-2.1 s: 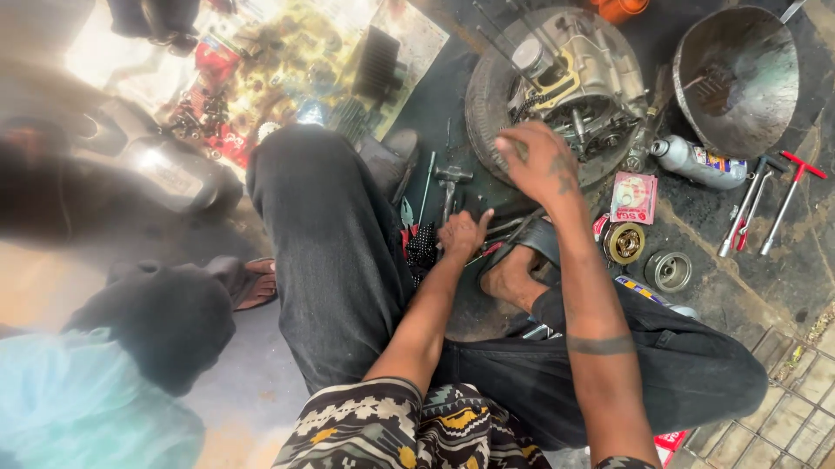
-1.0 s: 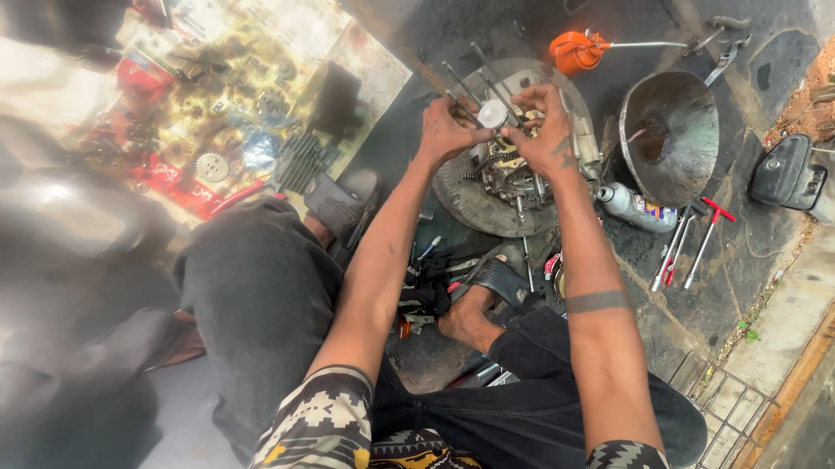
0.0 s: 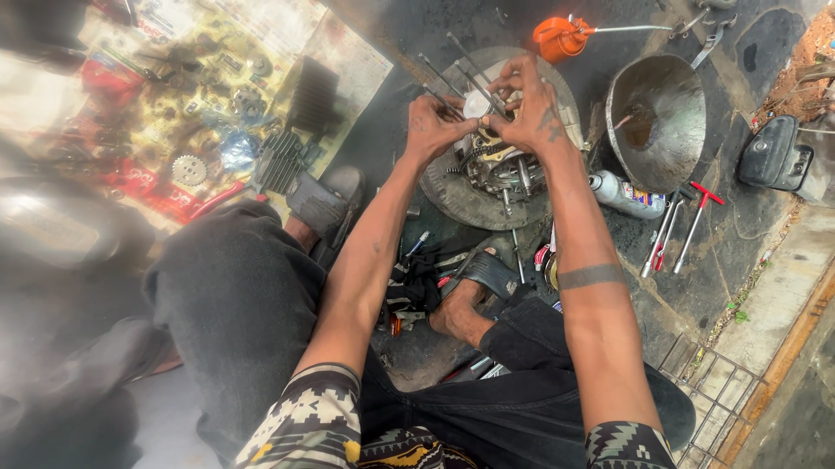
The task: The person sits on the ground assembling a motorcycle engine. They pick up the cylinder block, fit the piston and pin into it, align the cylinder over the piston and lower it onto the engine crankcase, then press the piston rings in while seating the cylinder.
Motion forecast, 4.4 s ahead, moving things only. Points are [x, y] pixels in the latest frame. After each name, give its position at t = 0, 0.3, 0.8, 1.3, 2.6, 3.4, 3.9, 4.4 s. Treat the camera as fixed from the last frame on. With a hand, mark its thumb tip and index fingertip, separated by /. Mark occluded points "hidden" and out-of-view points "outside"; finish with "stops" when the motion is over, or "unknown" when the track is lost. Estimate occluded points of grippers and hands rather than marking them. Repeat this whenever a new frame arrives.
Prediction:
left hand: [476, 122]/[463, 111] [475, 119]/[466, 110] [482, 96]/[456, 119] [478, 92]/[459, 123] [471, 85]/[457, 113] [479, 96]/[463, 119] stops
right hand: [484, 119]/[504, 75] [482, 124]/[500, 75] [473, 127]/[498, 74] [471, 126]/[494, 72] [472, 125]/[491, 94] [481, 126]/[495, 100] [478, 135]/[496, 74] [475, 137]/[495, 74]

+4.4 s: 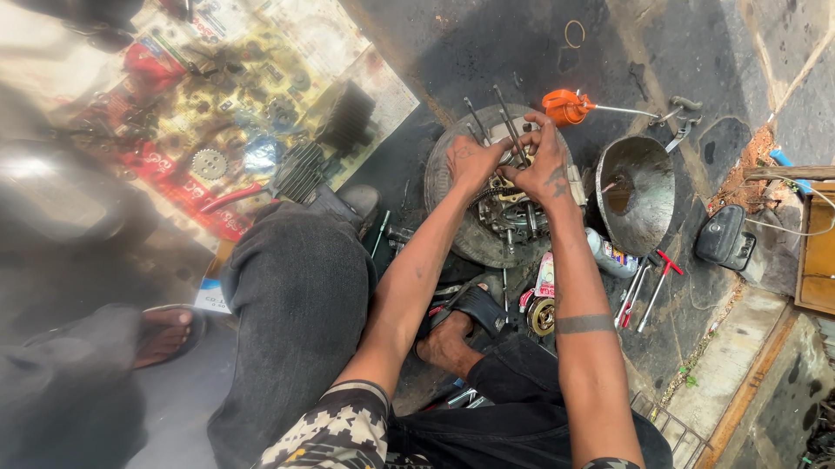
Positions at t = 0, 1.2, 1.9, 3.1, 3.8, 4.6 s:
right hand: [498, 171]/[527, 119] [502, 167]/[523, 118] [495, 164]/[523, 132] stops

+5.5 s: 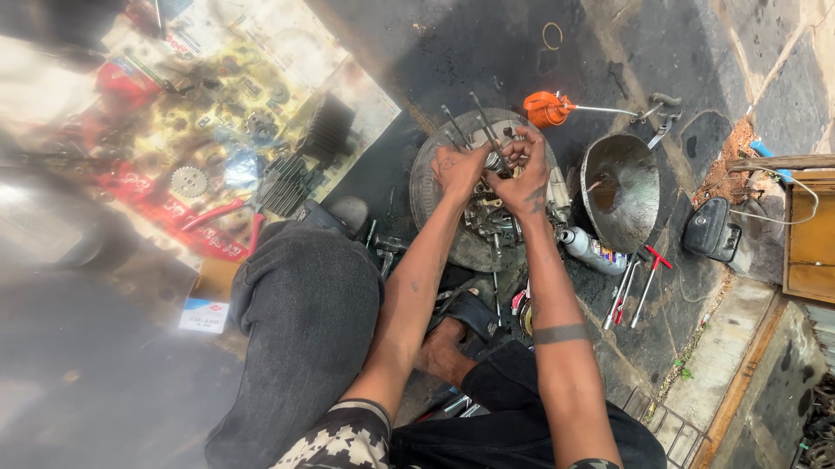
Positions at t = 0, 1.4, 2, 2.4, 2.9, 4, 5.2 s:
left hand: [495, 141]/[476, 162] [494, 171]/[478, 164] [493, 173]/[481, 156] [494, 175]/[483, 158] [494, 173]/[481, 160] [492, 171]/[480, 167] [459, 200]/[436, 175]
right hand: [486, 167]/[516, 130] [505, 154]/[501, 111] [508, 156]/[504, 118] [507, 154]/[503, 119] [508, 147]/[499, 115] [508, 146]/[500, 112] [499, 212]/[509, 191]

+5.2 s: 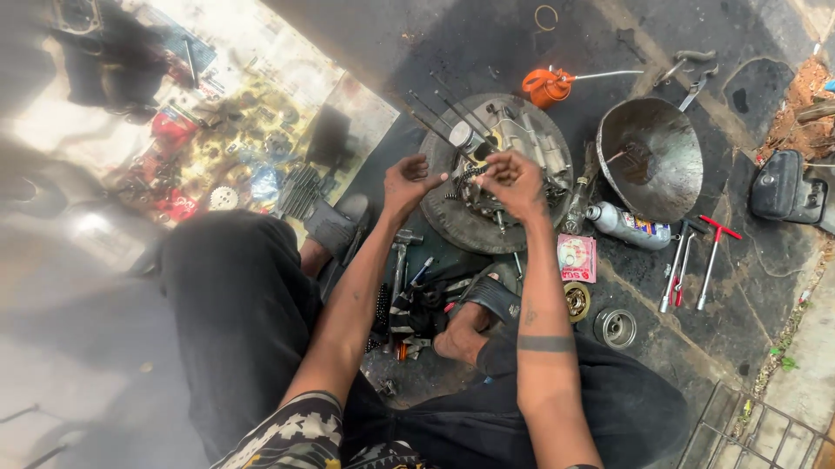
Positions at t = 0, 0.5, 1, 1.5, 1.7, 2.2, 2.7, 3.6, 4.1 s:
silver piston: [466, 138] [473, 113] [477, 104] [480, 99] [482, 94] [481, 87] [477, 124] stops
left hand: [444, 178]/[424, 160] [467, 141]/[444, 117] [459, 138]/[441, 120] [457, 138]/[448, 125] [457, 135]/[449, 122] [454, 134]/[446, 122] [409, 158]/[397, 161] [417, 247]/[404, 243] unknown
right hand: [479, 182]/[486, 161] [477, 125]/[492, 82] [475, 121]/[494, 74] [470, 123]/[488, 77] [466, 123]/[486, 78] [474, 126]/[492, 78] [446, 230]/[446, 206] [420, 263]/[424, 264] [419, 218]/[424, 219]

